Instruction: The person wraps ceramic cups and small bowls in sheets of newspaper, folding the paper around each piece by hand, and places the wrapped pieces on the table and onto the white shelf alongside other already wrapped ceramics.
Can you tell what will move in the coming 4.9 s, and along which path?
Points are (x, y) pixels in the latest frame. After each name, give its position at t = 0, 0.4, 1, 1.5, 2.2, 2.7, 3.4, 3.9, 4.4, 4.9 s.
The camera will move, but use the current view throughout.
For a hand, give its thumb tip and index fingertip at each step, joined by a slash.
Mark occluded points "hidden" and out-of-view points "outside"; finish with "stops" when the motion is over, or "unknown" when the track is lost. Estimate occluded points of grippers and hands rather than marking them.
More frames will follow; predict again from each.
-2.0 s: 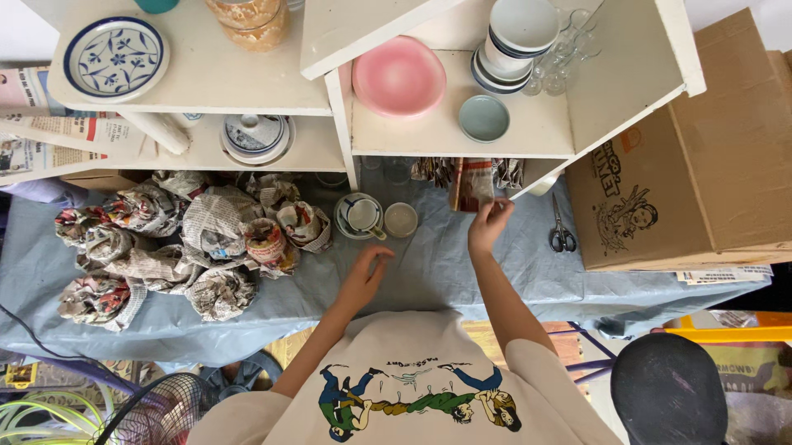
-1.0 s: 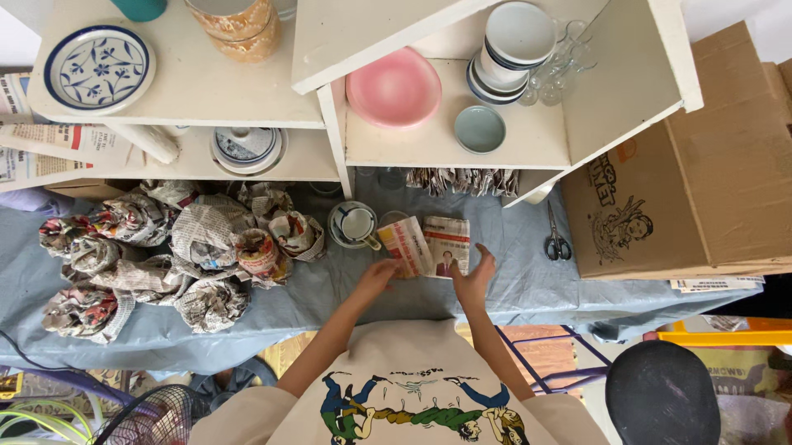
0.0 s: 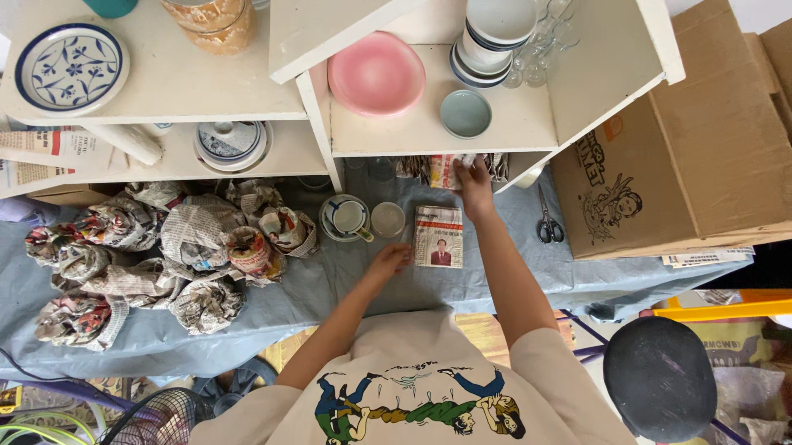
newspaper sheet with a man's portrait: (438, 236) (438, 236) (438, 236) (438, 236) (438, 236) (438, 236) (438, 236) (438, 236) (441, 232) (458, 220)
newspaper sheet with red masthead: (447, 171) (451, 170) (457, 169) (448, 193) (462, 186) (448, 169) hidden hidden hidden hidden
left hand: (405, 249)/(411, 244) (394, 254)/(399, 251) (410, 260)/(411, 249) (422, 247)/(411, 236) (422, 249)/(416, 240) (418, 253)/(414, 243) (419, 251)/(414, 243) (420, 256)/(411, 249) (427, 243)/(416, 240) (444, 245)/(440, 240)
right hand: (455, 165)/(459, 156) (464, 126)/(464, 126) (460, 151)/(466, 139) (446, 216)/(463, 189) (461, 190)/(465, 176) (444, 148)/(438, 154) (445, 111)/(449, 106) (440, 169)/(453, 148) (463, 181)/(468, 163) (478, 237)/(469, 228)

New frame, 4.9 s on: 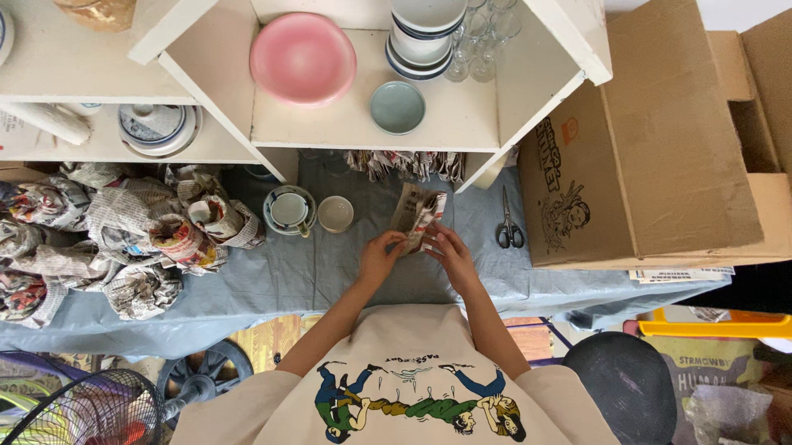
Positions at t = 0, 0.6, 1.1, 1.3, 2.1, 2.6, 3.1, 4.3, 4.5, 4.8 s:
newspaper sheet with a man's portrait: (417, 219) (423, 219) (405, 233) (407, 244) (402, 245) (437, 259) (432, 243) stops
left hand: (405, 243)/(403, 238) (401, 243)/(394, 239) (379, 272)/(371, 260) (375, 277)/(369, 265) (416, 261)/(420, 260) (388, 263)/(390, 265) (361, 259)/(358, 260) (343, 213)/(342, 218) (340, 210)/(340, 212) (342, 233)/(340, 231)
right hand: (441, 237)/(435, 227) (454, 244)/(453, 236) (463, 245)/(455, 245) (455, 239)/(452, 239) (434, 284)/(450, 287) (499, 274)/(498, 276) (486, 267)/(512, 267) (393, 258)/(400, 223) (393, 257)/(400, 222) (387, 256)/(396, 219)

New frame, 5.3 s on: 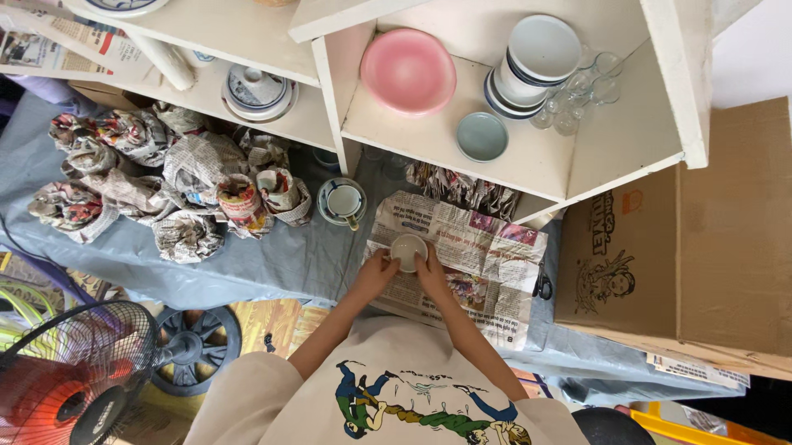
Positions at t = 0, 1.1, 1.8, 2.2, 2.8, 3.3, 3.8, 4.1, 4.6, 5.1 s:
orange cup with white interior: (408, 252) (439, 247) (561, 167) (551, 160) stops
stack of blue-rimmed cup, bowl and spoon: (343, 201) (343, 201) (343, 201) (343, 201) (343, 201) (346, 200) (356, 218) (381, 233) (419, 221) (437, 232)
small cream bowl with blue motifs: (340, 204) (340, 204) (340, 204) (340, 204) (340, 204) (340, 204) (340, 204) (340, 204) (354, 209) (349, 228)
left hand: (399, 260)/(391, 253) (375, 258)/(373, 245) (372, 261)/(372, 256) (349, 244)/(352, 239) (346, 233)/(354, 233) (346, 214)/(348, 227) (354, 232)/(350, 243) (368, 247)/(367, 255) (354, 217)/(357, 220) (345, 237)/(350, 230)
right hand: (417, 251)/(419, 236) (450, 256)/(452, 245) (569, 179)/(571, 180) (565, 166)/(577, 170) (361, 209)/(379, 201) (371, 198)/(369, 210) (393, 227)/(393, 226) (405, 248)/(410, 232) (447, 242)/(445, 231) (460, 254)/(454, 245)

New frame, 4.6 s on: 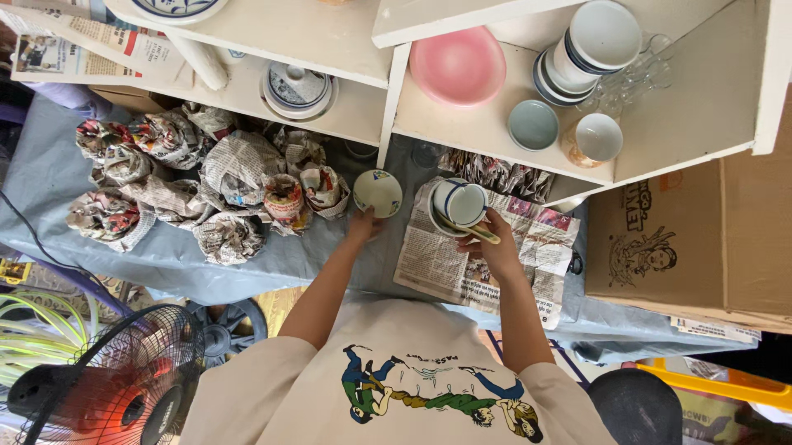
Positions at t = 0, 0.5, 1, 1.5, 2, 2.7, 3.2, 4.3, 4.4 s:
newspaper sheet with a man's portrait: (488, 255) (488, 255) (488, 255) (488, 255) (488, 255) (488, 255) (476, 252) (472, 254) (468, 254)
stack of blue-rimmed cup, bowl and spoon: (459, 206) (477, 217) (484, 61) (463, 47) stops
small cream bowl with blue motifs: (377, 194) (374, 214) (376, 216) (373, 219) (391, 217) (461, 252) (466, 246) hidden hidden
left hand: (374, 201)/(376, 204) (367, 223)/(369, 215) (369, 225)/(368, 212) (361, 228)/(366, 228) (369, 225)/(379, 226) (395, 227)/(389, 213) (394, 240)/(386, 243) (421, 274)/(429, 257) (422, 272)/(430, 261)
right hand: (476, 223)/(472, 211) (491, 234)/(482, 225) (500, 85)/(488, 86) (484, 64)/(472, 65) (459, 180)/(458, 171) (471, 266)/(470, 258) (475, 257)/(473, 249) (485, 288)/(521, 291) (471, 291)/(494, 285)

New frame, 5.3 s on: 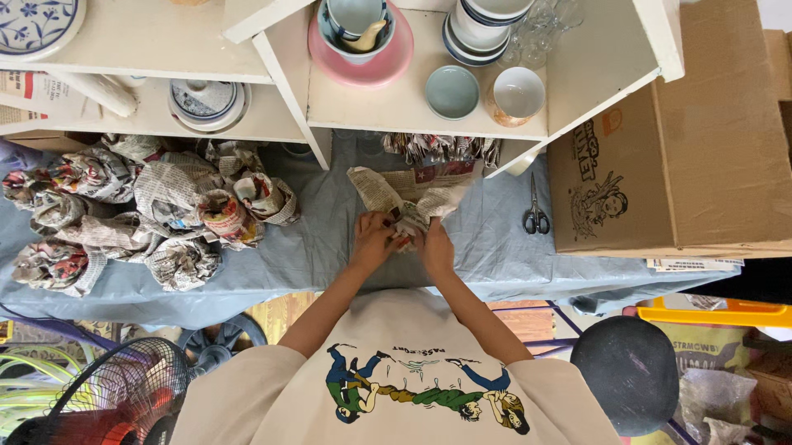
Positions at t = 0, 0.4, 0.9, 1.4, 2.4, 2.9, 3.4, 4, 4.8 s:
newspaper sheet with a man's portrait: (412, 208) (399, 210) (417, 213) (410, 223) (406, 231) (376, 224) (331, 236) (261, 257) (186, 246)
left hand: (401, 241)/(395, 234) (396, 226)/(360, 199) (402, 217)/(410, 196) (388, 234)/(396, 227) (397, 224)/(390, 213) (370, 214)/(368, 208) (331, 226)/(321, 215) (248, 255)/(240, 257) (178, 249)/(147, 255)
right hand: (420, 231)/(427, 225) (409, 250)/(409, 238) (400, 239)/(402, 231) (412, 205)/(418, 193) (408, 228)/(418, 203) (382, 216)/(386, 199) (350, 228)/(336, 208) (286, 254)/(277, 231) (348, 227)/(342, 223)

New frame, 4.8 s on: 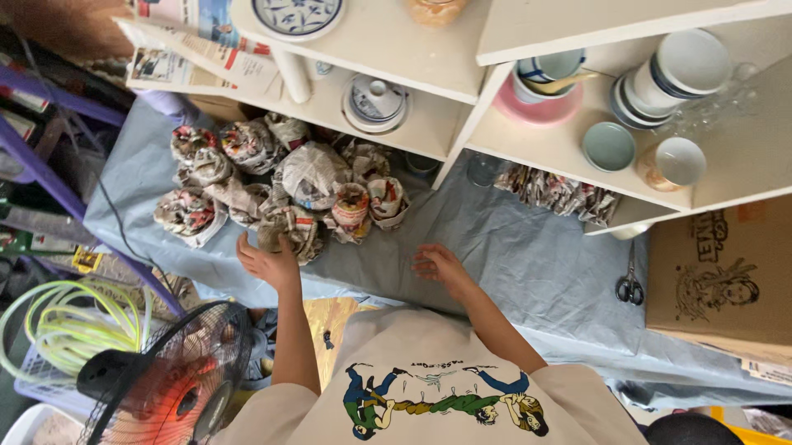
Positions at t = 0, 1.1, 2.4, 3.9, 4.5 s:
newspaper sheet with red masthead: hidden (523, 230) (484, 247) (482, 271) (477, 269)
small grey-green dish: (609, 146) (609, 146) (609, 146) (602, 156) (473, 260)
left hand: (276, 233)/(249, 231) (473, 264)/(477, 249) (466, 249)/(467, 248) (451, 280)/(451, 251) (429, 277)/(419, 268)
right hand: (428, 252)/(421, 248) (532, 250)/(529, 243) (521, 288)/(526, 283) (578, 180)/(583, 162) (475, 278)/(473, 270)

